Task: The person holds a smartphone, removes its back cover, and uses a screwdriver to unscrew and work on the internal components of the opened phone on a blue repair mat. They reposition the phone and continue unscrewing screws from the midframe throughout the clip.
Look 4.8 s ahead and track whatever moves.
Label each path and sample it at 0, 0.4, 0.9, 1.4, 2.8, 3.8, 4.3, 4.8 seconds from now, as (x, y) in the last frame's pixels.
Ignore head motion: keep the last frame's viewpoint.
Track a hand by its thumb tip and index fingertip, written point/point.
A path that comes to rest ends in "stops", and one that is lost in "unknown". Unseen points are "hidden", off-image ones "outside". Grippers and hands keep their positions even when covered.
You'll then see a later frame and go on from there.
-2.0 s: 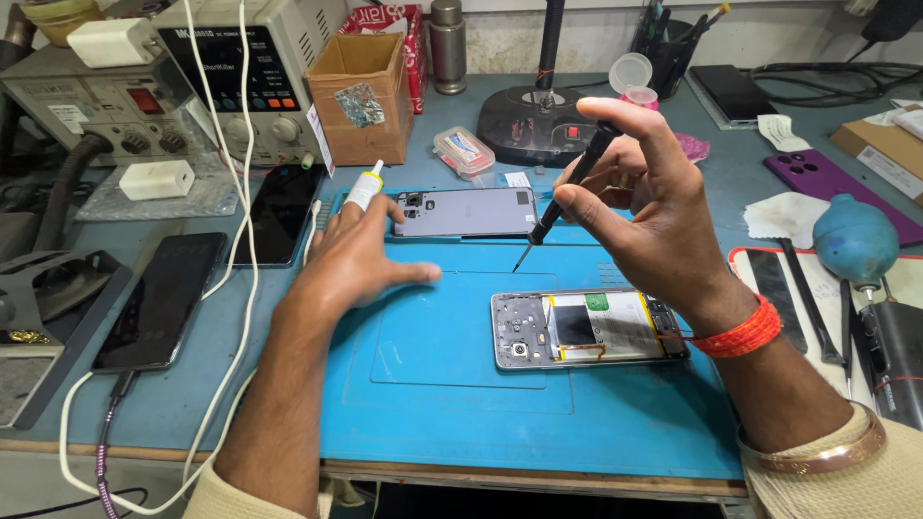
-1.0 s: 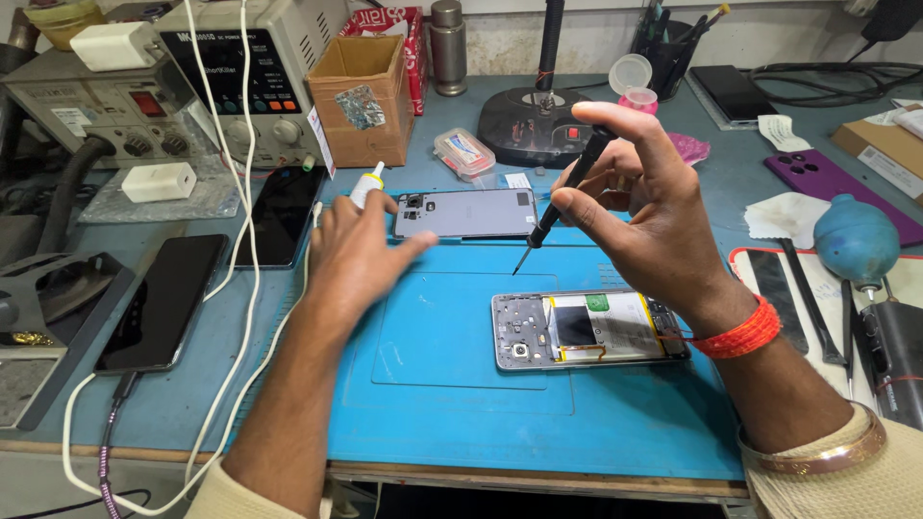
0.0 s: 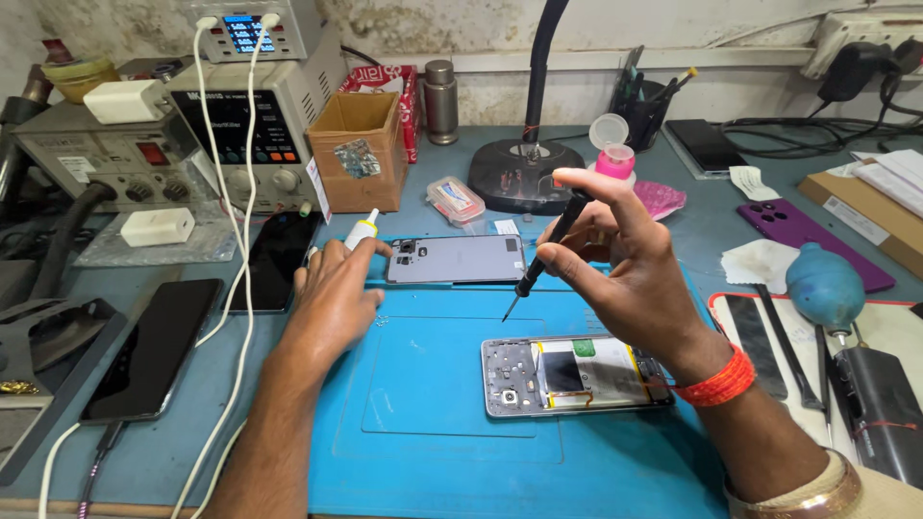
black precision screwdriver: (548, 251) (556, 237) (582, 222) (568, 234) (542, 250) stops
opened smartphone with exposed battery: (577, 375) (577, 375) (576, 374) (469, 363) stops
left hand: (383, 299)/(387, 253) (521, 361)/(512, 294) (568, 443)/(569, 333) (447, 416)/(462, 326) (534, 289)/(542, 234) (554, 299)/(542, 200) (556, 300)/(551, 211) (541, 295)/(550, 218)
right hand: (543, 257)/(559, 176) (553, 242)/(574, 161) (571, 215)/(611, 144) (560, 229)/(591, 157) (533, 252)/(543, 196) (533, 251)/(543, 193) (537, 250)/(541, 190) (546, 248)/(545, 187)

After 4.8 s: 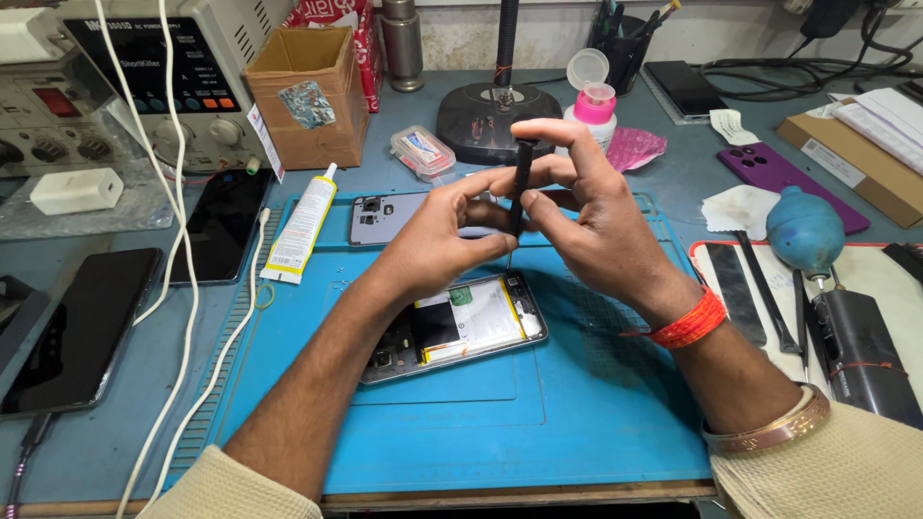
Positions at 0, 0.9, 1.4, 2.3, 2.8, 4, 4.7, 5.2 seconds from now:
black precision screwdriver: (518, 199) (517, 202) (526, 193) (526, 206) (522, 208) (506, 213) (537, 205) (530, 210)
left hand: (518, 251)/(526, 169) (497, 279)/(501, 246) (495, 280)/(497, 262) (407, 282)/(409, 274) (358, 289)/(361, 278) (534, 250)/(524, 177) (532, 253)/(530, 171) (528, 258)/(525, 175)
right hand: (523, 201)/(521, 133) (515, 210)/(513, 126) (520, 201)/(532, 108) (513, 208)/(521, 132) (516, 209)/(512, 144) (511, 219)/(513, 160) (517, 202)/(519, 125) (509, 212)/(512, 135)

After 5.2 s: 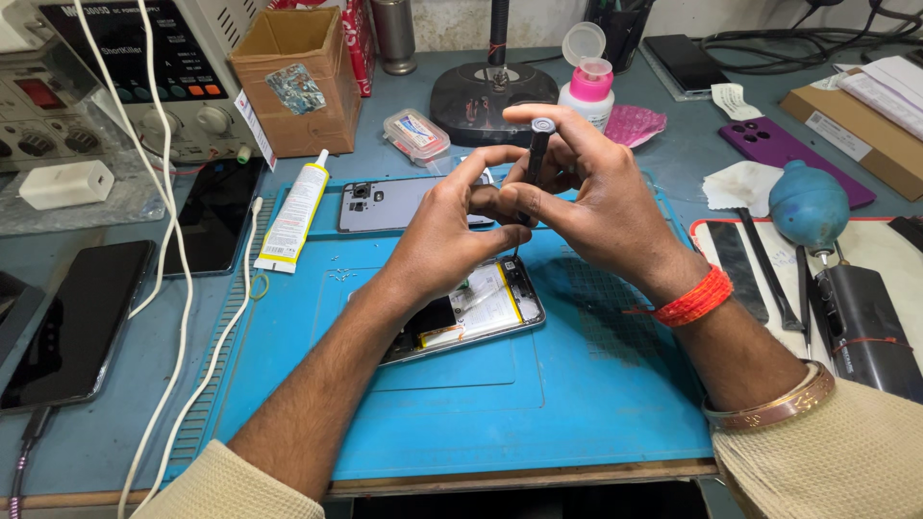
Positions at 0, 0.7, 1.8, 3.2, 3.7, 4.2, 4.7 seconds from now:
left hand: (527, 241)/(522, 157) (529, 241)/(521, 158) (540, 244)/(523, 150) (529, 257)/(521, 176) (511, 271)/(510, 244) (449, 265)/(448, 258) (346, 277)/(338, 267)
right hand: (506, 195)/(507, 115) (506, 195)/(507, 118) (521, 192)/(512, 144) (510, 195)/(501, 124) (514, 187)/(507, 113) (509, 191)/(505, 147) (509, 195)/(512, 154)

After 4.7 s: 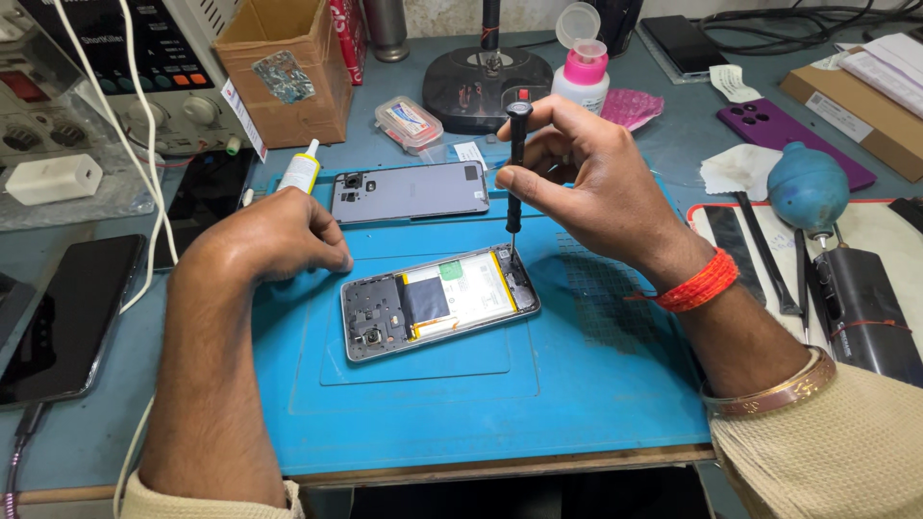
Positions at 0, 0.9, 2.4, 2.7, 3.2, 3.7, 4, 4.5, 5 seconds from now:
left hand: (342, 269)/(333, 258) (407, 215)/(398, 208) (527, 235)/(514, 153) (516, 230)/(512, 144) (524, 238)/(519, 148) (525, 237)/(517, 151) (519, 239)/(518, 155) (510, 264)/(508, 226) (497, 262)/(507, 246)
right hand: (504, 182)/(506, 140) (518, 200)/(508, 178) (512, 201)/(508, 154) (509, 192)/(496, 127) (517, 183)/(497, 116) (507, 187)/(498, 111) (511, 187)/(490, 105) (509, 187)/(498, 92) (511, 185)/(500, 91)

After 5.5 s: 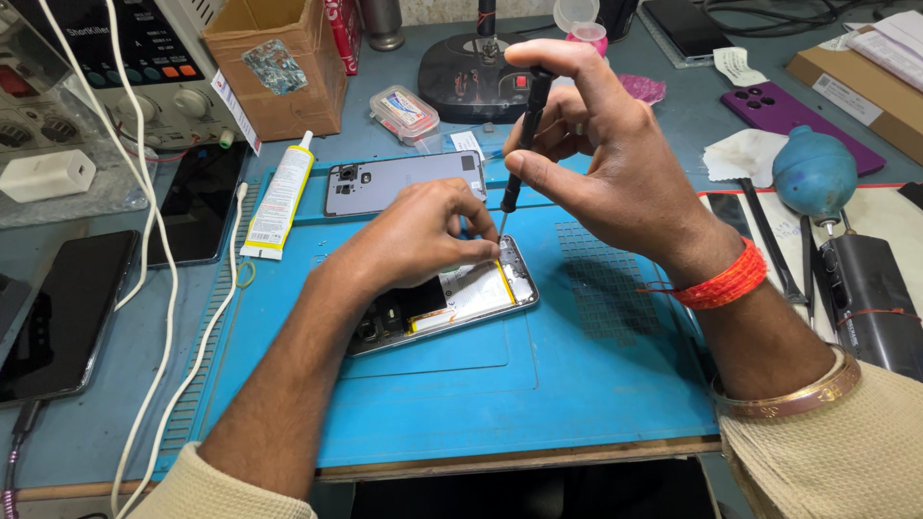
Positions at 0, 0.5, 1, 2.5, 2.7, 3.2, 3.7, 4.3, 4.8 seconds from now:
black precision screwdriver: (521, 154) (508, 178) (507, 183) (506, 187) (504, 192) (504, 192) (513, 191) (513, 184) (508, 184)
left hand: (492, 259)/(489, 243) (352, 251)/(350, 242) (340, 254)/(336, 245) (508, 236)/(504, 140) (502, 235)/(497, 156) (527, 242)/(489, 141) (531, 254)/(515, 135) (514, 243)/(514, 132) (530, 244)/(517, 144)
right hand: (508, 164)/(516, 64) (497, 185)/(485, 95) (493, 191)/(481, 100) (492, 195)/(473, 121) (492, 195)/(469, 131) (478, 205)/(460, 123) (495, 191)/(479, 109) (504, 196)/(481, 101) (504, 195)/(486, 95)

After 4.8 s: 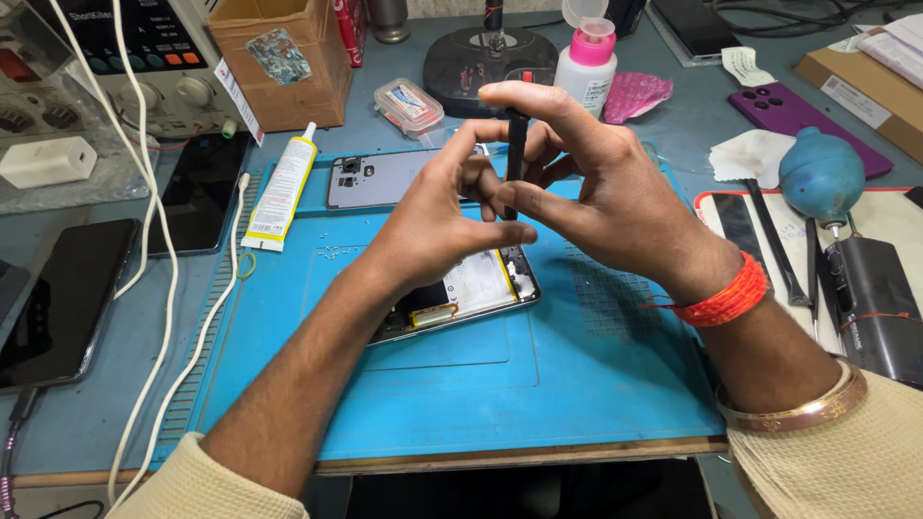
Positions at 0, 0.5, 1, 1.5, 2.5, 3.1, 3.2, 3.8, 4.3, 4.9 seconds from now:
black precision screwdriver: (512, 180) (513, 178) (519, 174) (537, 167) (526, 180) stops
left hand: (533, 241)/(522, 140) (528, 252)/(527, 158) (494, 267)/(504, 225) (503, 269)/(505, 252) (504, 278)/(490, 271) (461, 231)/(447, 226) (412, 217)/(400, 216) (329, 234)/(320, 231) (525, 228)/(537, 152) (549, 234)/(525, 127)
right hand: (508, 191)/(492, 89) (509, 193)/(495, 84) (518, 187)/(504, 85) (535, 176)/(520, 78) (518, 190)/(509, 97) (507, 184)/(506, 104) (508, 187)/(502, 106) (508, 190)/(503, 111) (513, 192)/(495, 106) (505, 190)/(498, 92)

